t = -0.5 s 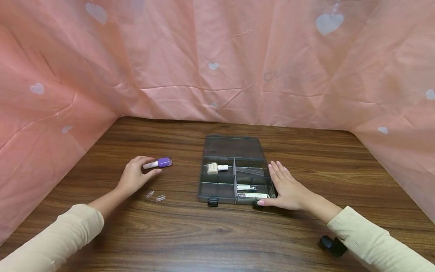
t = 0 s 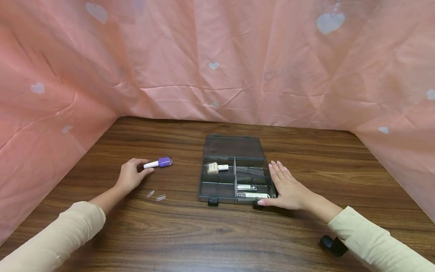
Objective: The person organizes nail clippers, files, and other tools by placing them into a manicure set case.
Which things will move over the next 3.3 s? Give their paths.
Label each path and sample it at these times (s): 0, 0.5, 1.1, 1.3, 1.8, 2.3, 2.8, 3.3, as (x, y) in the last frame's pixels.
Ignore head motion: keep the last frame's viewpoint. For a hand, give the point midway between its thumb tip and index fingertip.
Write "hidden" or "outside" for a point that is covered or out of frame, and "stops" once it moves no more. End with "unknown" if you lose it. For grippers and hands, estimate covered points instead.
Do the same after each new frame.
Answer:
purple nail polish bottle: (160, 163) (160, 162) (160, 162) (161, 163) (168, 159) (176, 159) (195, 162) hidden
left hand: (154, 166) (152, 167) (152, 166) (152, 165) (159, 162) (168, 161) (187, 164) unknown

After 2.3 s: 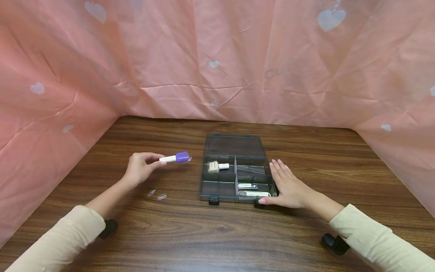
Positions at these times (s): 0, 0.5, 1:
purple nail polish bottle: (177, 158) (196, 161) hidden
left hand: (168, 161) (187, 164) unknown

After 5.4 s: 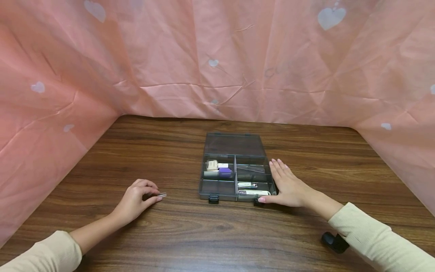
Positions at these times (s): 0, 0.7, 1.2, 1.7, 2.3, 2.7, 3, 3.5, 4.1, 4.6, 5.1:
clear artificial nail tip: (162, 196) (167, 189) (175, 188) (189, 183) (207, 181) (216, 180) (221, 181) (225, 187) (223, 191) stops
left hand: (164, 198) (169, 192) (178, 190) (191, 185) (209, 183) (219, 182) (225, 182) (229, 186) (226, 178) (212, 176) (196, 176)

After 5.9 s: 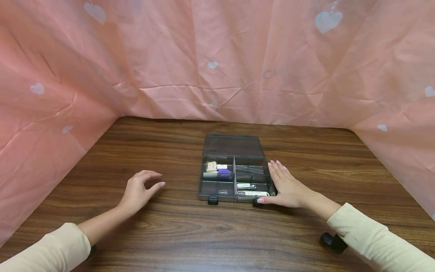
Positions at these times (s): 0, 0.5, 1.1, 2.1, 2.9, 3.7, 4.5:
clear artificial nail tip: hidden hidden (151, 192) (160, 187) (174, 176) (196, 174) hidden
left hand: (167, 181) (158, 189) (154, 194) (163, 188) (177, 178) (198, 175) unknown

